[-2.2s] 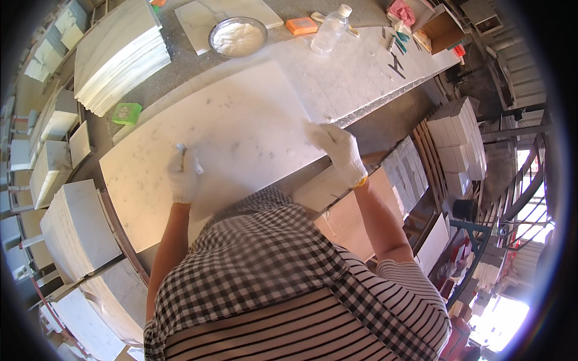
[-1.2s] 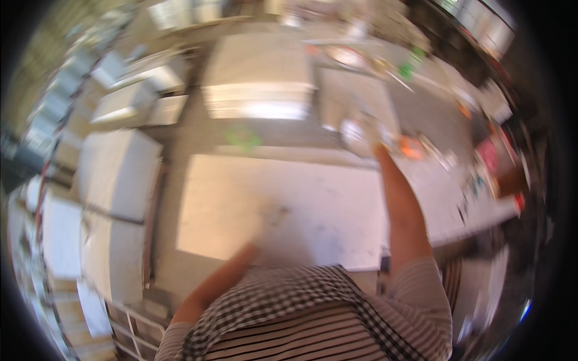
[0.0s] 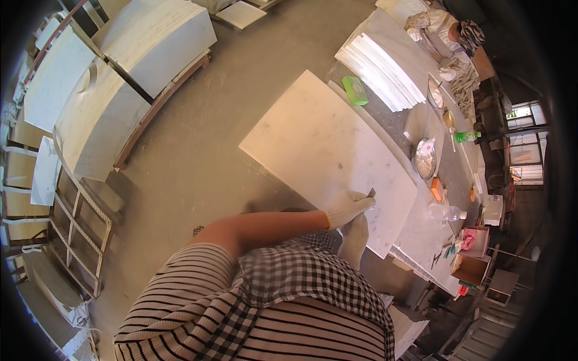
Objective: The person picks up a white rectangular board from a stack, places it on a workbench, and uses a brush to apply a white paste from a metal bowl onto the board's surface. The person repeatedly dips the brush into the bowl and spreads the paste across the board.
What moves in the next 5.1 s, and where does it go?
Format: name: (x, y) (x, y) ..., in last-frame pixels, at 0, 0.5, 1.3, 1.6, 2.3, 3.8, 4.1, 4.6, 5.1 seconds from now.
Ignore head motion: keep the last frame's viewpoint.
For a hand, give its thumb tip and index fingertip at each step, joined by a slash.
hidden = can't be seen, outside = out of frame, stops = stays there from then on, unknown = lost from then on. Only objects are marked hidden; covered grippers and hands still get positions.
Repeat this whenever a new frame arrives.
shiny metal scraper blade: (369, 195) (355, 191) (350, 193) (368, 207) (397, 253) (403, 249) (402, 248) (400, 243) (411, 250)
dark metal scraper blade: (433, 262) (433, 262) (433, 262) (433, 262) (426, 256) (408, 254) (406, 253) (407, 249) (432, 247)
left hand: (370, 203)/(367, 209) (358, 197)/(358, 201) (359, 206)/(354, 206) (372, 223)/(367, 222) (393, 260)/(387, 258) (398, 251)/(393, 253) (397, 249)/(392, 250) (396, 240)/(395, 236) (405, 257)/(399, 261)
right hand: (359, 214)/(348, 211) (352, 218)/(341, 222) (351, 218)/(346, 211) (404, 238)/(406, 232) (424, 261)/(424, 260) (397, 257)/(398, 255) (405, 255)/(405, 254) (399, 256)/(400, 252) (420, 251)/(418, 246)

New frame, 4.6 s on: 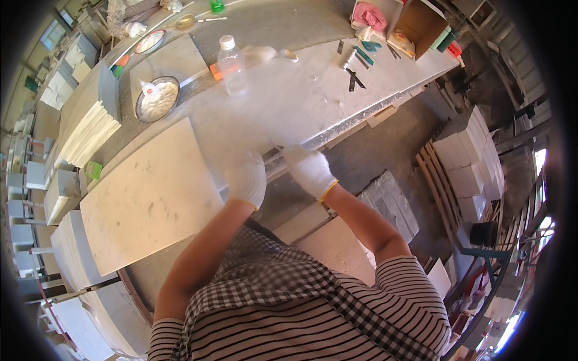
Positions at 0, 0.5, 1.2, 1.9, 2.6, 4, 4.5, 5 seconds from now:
shiny metal scraper blade: (269, 154) (260, 155) (224, 175) (205, 203) (205, 201) (194, 203) stops
dark metal scraper blade: (280, 148) (292, 104) stops
left hand: (255, 161)/(252, 160) (262, 172)/(272, 179) (190, 224)/(186, 214) (149, 200)/(135, 195) stops
right hand: (293, 159)/(288, 154) (285, 130)/(285, 125) (233, 187)/(233, 190) (216, 207)/(211, 196) (221, 204)/(202, 193) (209, 199)/(205, 195) (213, 199)/(207, 194) (210, 203)/(202, 198)

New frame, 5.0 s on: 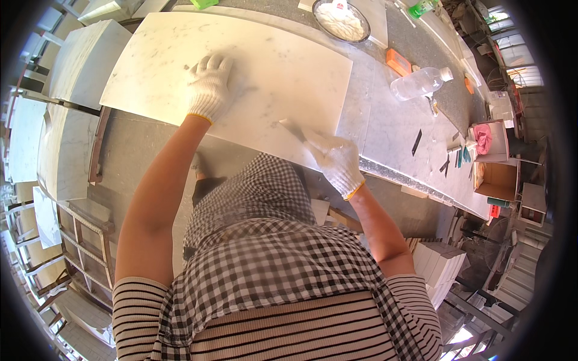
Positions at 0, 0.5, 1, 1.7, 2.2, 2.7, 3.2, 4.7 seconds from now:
shiny metal scraper blade: (293, 129) (299, 127) (320, 116) (323, 110) (350, 72) (346, 43) (357, 50) (333, 105)
right hand: (308, 143)/(306, 131) (314, 144)/(311, 130) (329, 132)/(330, 119) (330, 126)/(330, 114) (359, 90)/(355, 91) (355, 52)/(355, 54) (365, 53)/(365, 62) (346, 125)/(343, 128)

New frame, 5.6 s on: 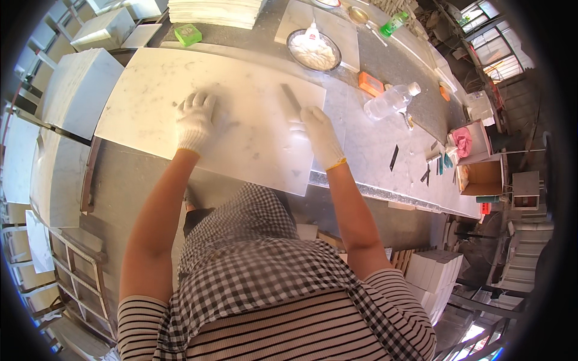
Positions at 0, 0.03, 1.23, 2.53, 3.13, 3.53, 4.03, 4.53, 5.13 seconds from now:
shiny metal scraper blade: (291, 97) (291, 96) (270, 102) (287, 133) (288, 134) (283, 135) (284, 140) (277, 140) (287, 140)
right hand: (300, 112)/(293, 119) (301, 111)/(294, 118) (276, 127)/(281, 121) (300, 144)/(295, 136) (298, 140)/(293, 132) (293, 143)/(288, 135) (300, 143)/(293, 135) (295, 143)/(285, 135) (296, 148)/(283, 133)

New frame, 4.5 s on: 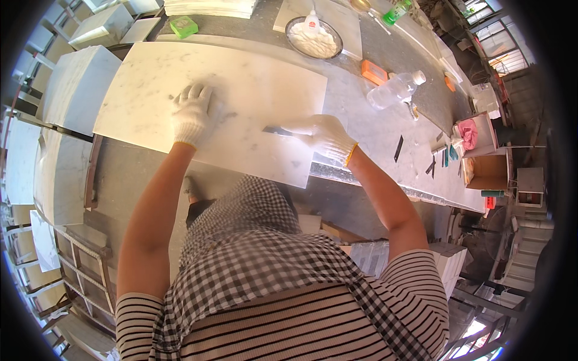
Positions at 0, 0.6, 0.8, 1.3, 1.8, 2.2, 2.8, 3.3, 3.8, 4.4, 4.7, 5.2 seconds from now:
shiny metal scraper blade: (277, 131) (288, 130) (286, 131) (289, 130) (288, 135) (295, 134) (271, 154) (275, 163) (271, 162) (345, 153) (342, 150) (348, 149)
left hand: (217, 102)/(209, 89) (217, 102)/(208, 89) (218, 102)/(208, 89) (247, 179)/(248, 131) (250, 175)/(248, 129) (251, 177)/(249, 130) (252, 175)/(247, 129) (253, 175)/(248, 128) (252, 177)/(248, 129) (309, 218)/(319, 180) (295, 190)/(288, 149) (86, 159)/(75, 163)
right hand: (295, 133)/(285, 126) (297, 139)/(283, 123) (298, 142)/(284, 125) (297, 143)/(293, 126) (289, 155)/(286, 142) (304, 146)/(299, 131) (287, 167)/(273, 149) (288, 172)/(278, 160) (288, 175)/(274, 159) (336, 171)/(351, 155) (334, 169)/(349, 151) (335, 171)/(356, 152)

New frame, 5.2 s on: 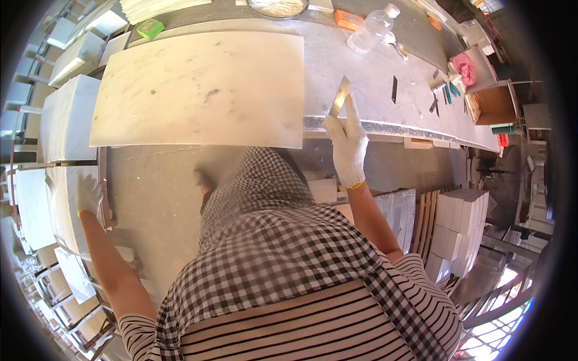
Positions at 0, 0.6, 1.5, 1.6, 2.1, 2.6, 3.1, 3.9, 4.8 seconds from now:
white marble slab: (197, 88) (197, 88) (182, 91) (186, 95) (178, 109) (178, 118) (173, 116) (179, 101) (218, 106)
left hand: (91, 179)/(82, 186) (141, 152)/(152, 156) (229, 125)/(239, 126) (222, 137)/(230, 135) (184, 162)/(191, 155) (156, 170)/(165, 165) (146, 171)/(162, 182) (151, 155)/(165, 164) (150, 96)/(137, 112)
right hand: (331, 121)/(349, 99) (333, 116)/(333, 110) (311, 110)/(313, 116) (310, 112)/(312, 118) (296, 99)/(303, 93) (277, 123)/(284, 118) (245, 106)/(248, 100) (184, 46)/(194, 45) (253, 164)/(247, 152)

